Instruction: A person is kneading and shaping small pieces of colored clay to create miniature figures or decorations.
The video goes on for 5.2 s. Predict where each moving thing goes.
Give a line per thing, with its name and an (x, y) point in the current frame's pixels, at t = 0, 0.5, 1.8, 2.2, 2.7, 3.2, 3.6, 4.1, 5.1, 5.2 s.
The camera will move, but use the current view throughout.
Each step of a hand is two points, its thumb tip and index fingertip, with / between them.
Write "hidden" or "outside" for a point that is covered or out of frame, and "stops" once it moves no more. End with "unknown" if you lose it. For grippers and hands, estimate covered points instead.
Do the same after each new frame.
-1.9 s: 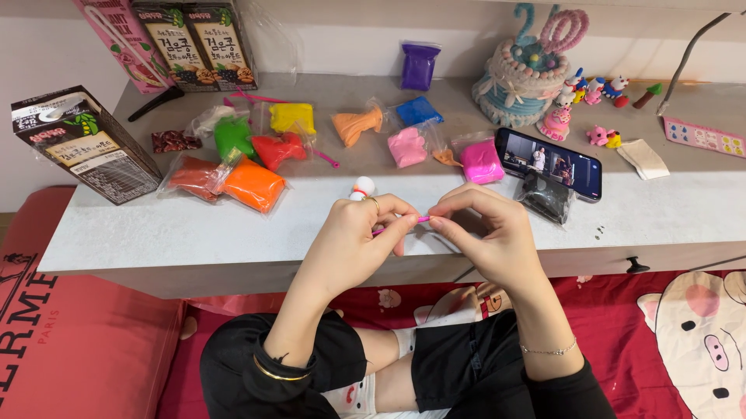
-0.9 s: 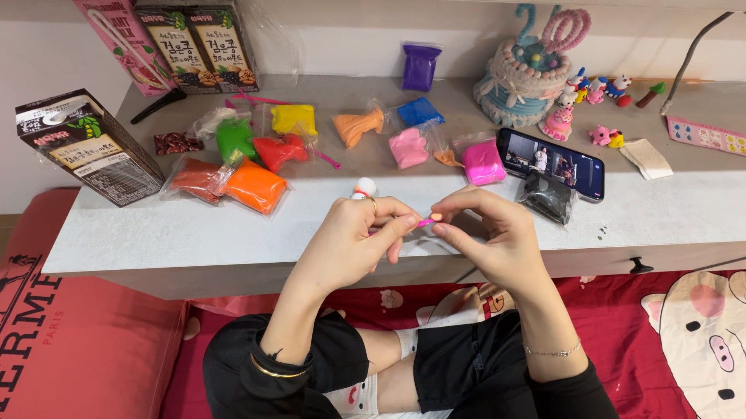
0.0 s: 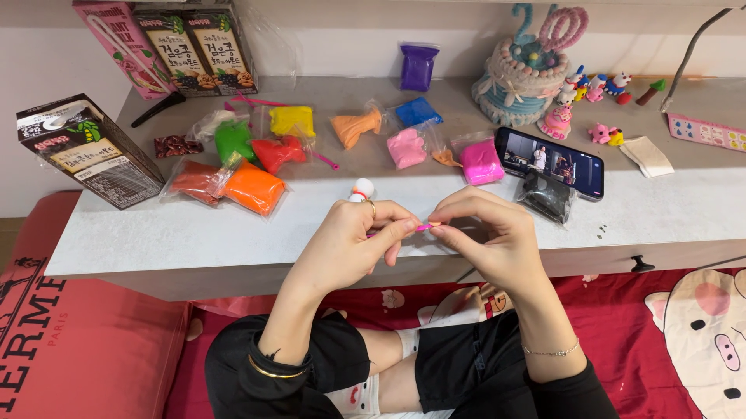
pink plastic sculpting tool: (399, 230) (399, 231) (401, 234) (400, 234) (400, 234) (403, 233) (407, 239) (413, 222) (405, 108) (406, 109)
small peach clay piece: (434, 225) (436, 223) (439, 229) (439, 228) (438, 225) (441, 225) (443, 228) (456, 203) (421, 121) (422, 122)
left hand: (407, 223)/(417, 236) (408, 224)/(416, 238) (408, 227)/(419, 241) (409, 228)/(419, 242) (409, 226)/(418, 242) (411, 223)/(422, 239) (423, 240)/(433, 240) (438, 221)/(447, 221) (399, 108)/(404, 113) (402, 110)/(404, 115)
right hand: (431, 228)/(433, 223) (433, 228)/(439, 222) (429, 232)/(431, 228) (433, 233)/(434, 228) (433, 230)/(439, 224) (433, 230)/(438, 207) (434, 238)/(434, 223) (442, 212)/(447, 202) (433, 106)/(415, 118) (429, 104)/(415, 120)

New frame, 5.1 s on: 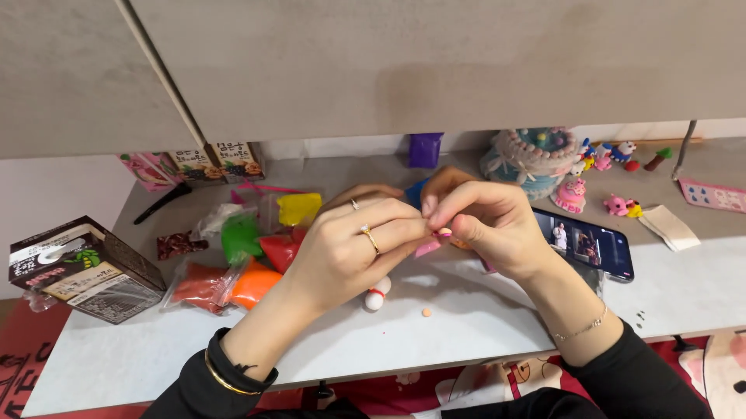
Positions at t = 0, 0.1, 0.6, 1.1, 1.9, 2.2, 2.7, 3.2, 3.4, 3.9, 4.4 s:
pink plastic sculpting tool: (429, 228) (430, 230) (438, 239) (439, 242) (444, 248) (444, 248) (443, 251) (447, 253) (446, 253) (447, 251) (445, 238)
small peach clay piece: (444, 232) (447, 235) (450, 243) (448, 247) (449, 250) (448, 250) (447, 249) (449, 253) (449, 254) (448, 252) (452, 248)
left hand: (423, 227)/(428, 233) (426, 230)/(429, 236) (429, 236)/(438, 245) (431, 238)/(438, 247) (432, 239)/(439, 250) (431, 240)/(439, 245) (430, 237)/(434, 246) (431, 239)/(435, 250) (433, 243)/(436, 250) (436, 247)/(437, 254) (436, 244)/(444, 250)
right hand: (459, 219)/(436, 224) (454, 220)/(437, 228) (461, 234)/(441, 240) (461, 234)/(445, 239) (450, 241)/(439, 248) (447, 240)/(436, 249) (442, 246)/(435, 250) (454, 245)/(442, 252) (458, 245)/(441, 254) (456, 238)/(438, 249) (454, 236)/(442, 250)

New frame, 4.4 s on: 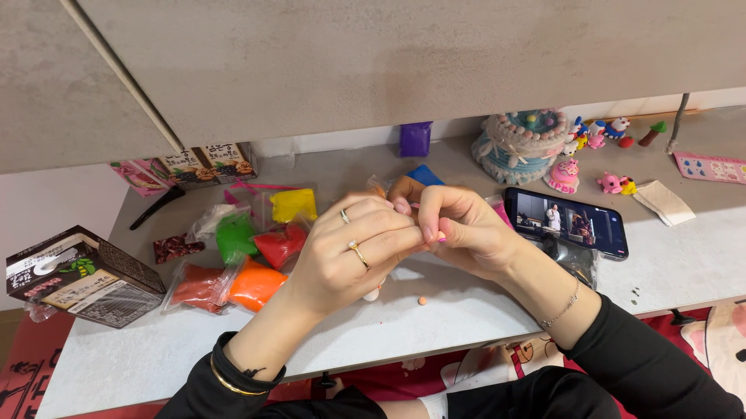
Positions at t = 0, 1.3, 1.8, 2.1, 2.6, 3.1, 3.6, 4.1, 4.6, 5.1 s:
pink plastic sculpting tool: (430, 225) (392, 192) (391, 201) (390, 201) (397, 193) (401, 194) (405, 187) (415, 175) (438, 184) (442, 197)
small peach clay piece: (439, 235) (399, 172) (374, 169) (371, 173) (364, 172) (365, 174) (364, 177) (363, 176) (397, 198) (407, 212)
left hand: (421, 231)/(430, 237) (398, 200)/(384, 206) (382, 182)/(372, 174) (376, 181)/(371, 176) (369, 178)/(367, 176) (370, 181)/(368, 171) (373, 181)/(372, 175) (365, 175)/(370, 170) (398, 207)/(394, 197) (408, 217)/(404, 212)
right hand: (441, 223)/(431, 237) (397, 218)/(386, 214) (393, 212)/(387, 208) (391, 213)/(387, 206) (399, 202)/(395, 200) (397, 203)/(395, 202) (407, 193)/(404, 194) (420, 182)/(414, 183) (411, 204)/(405, 186) (413, 209)/(409, 202)

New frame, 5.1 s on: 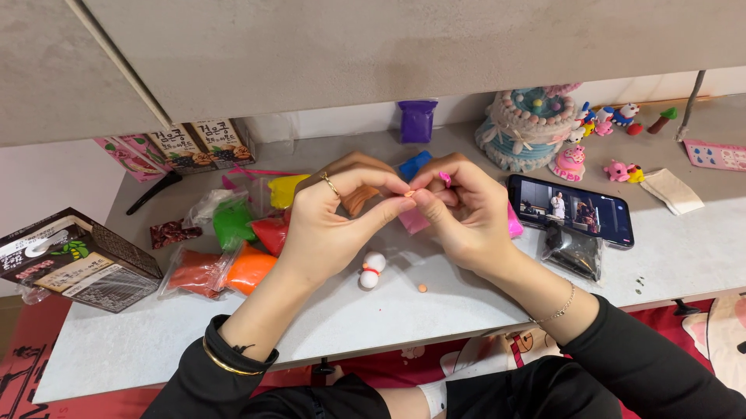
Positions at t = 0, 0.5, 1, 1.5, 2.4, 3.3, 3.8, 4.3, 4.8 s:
pink plastic sculpting tool: (445, 179) (465, 169) (541, 212) (453, 232) (476, 211) (403, 137) (399, 153) (405, 140) (404, 146)
small peach clay piece: (409, 194) (388, 176) (399, 185) (396, 192) (394, 182) hidden hidden (389, 158) (381, 148)
left hand: (411, 199)/(407, 194) (388, 177)/(384, 177) (397, 187)/(387, 189) (391, 192)/(384, 193) (388, 189)/(390, 175) (392, 174)/(391, 154) (384, 164)/(383, 154) (384, 163)/(381, 150) (375, 149)/(379, 138)
right hand: (415, 192)/(412, 185) (453, 170)/(447, 168) (504, 224)/(504, 229) (468, 230)/(475, 231) (449, 243)/(477, 224) (411, 139)/(396, 147) (413, 152)/(396, 160) (414, 147)/(403, 151) (416, 150)/(402, 156)

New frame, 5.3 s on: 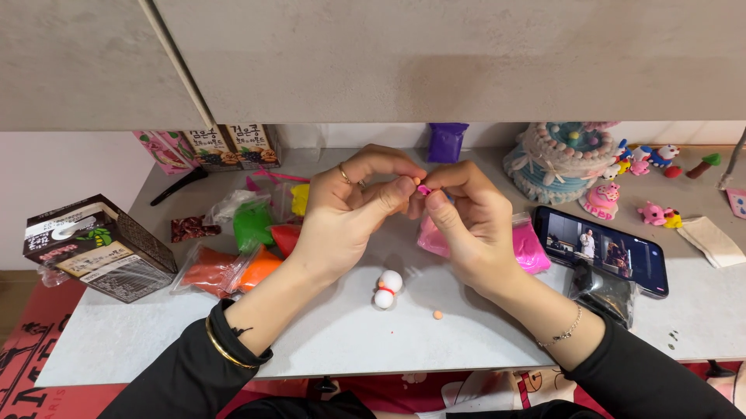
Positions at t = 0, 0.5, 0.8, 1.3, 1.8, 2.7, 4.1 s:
pink plastic sculpting tool: (424, 191) (429, 195) (430, 197) (431, 199) (433, 205) (434, 198) (428, 200)
small peach clay piece: (417, 180) (422, 188) (422, 190) (426, 195) (430, 202) (430, 194) (423, 194)
left hand: (414, 179)/(421, 170) (419, 185)/(426, 176) (420, 189)/(428, 180) (423, 193)/(429, 180) (427, 202)/(430, 187) (427, 196)/(425, 181) (418, 193)/(421, 179)
right hand: (429, 192)/(418, 190) (426, 194)/(418, 190) (429, 194)/(418, 192) (435, 197)/(425, 196) (434, 203)/(425, 208) (430, 199)/(421, 208) (418, 192)/(417, 192)

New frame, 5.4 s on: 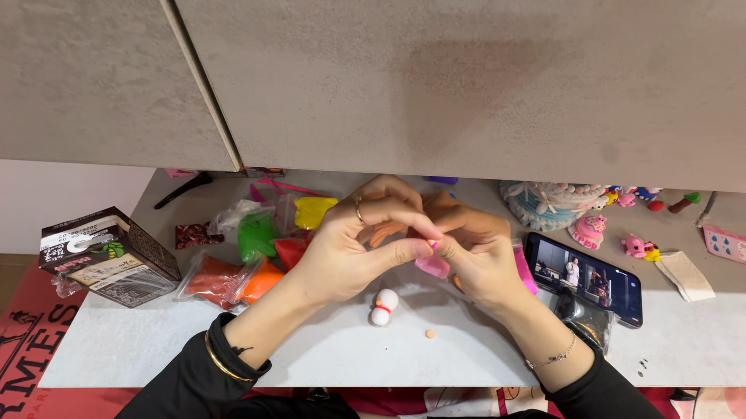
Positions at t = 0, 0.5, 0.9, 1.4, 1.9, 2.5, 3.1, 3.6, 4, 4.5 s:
pink plastic sculpting tool: (434, 244) (437, 248) (441, 254) (435, 256) stops
small peach clay piece: (430, 241) (435, 244) (438, 250) (437, 252) (434, 259) (434, 259) (435, 259) (434, 259) (433, 261) (437, 255)
left hand: (428, 251)/(433, 232) (431, 250)/(436, 230) (431, 259)/(438, 249) (435, 271)/(442, 240) (437, 262)/(436, 251) (436, 255)/(428, 253) (430, 251)/(432, 253) (431, 251)/(429, 256) (431, 252)/(433, 252) (426, 250)/(439, 255)
right hand: (428, 242)/(428, 242) (431, 240)/(429, 242) (433, 249)/(426, 236) (424, 249)/(418, 242) (416, 252)/(417, 247) (412, 257)/(412, 247) (411, 255)/(412, 247) (410, 254)/(409, 246) (414, 251)/(411, 248) (431, 248)/(421, 246)

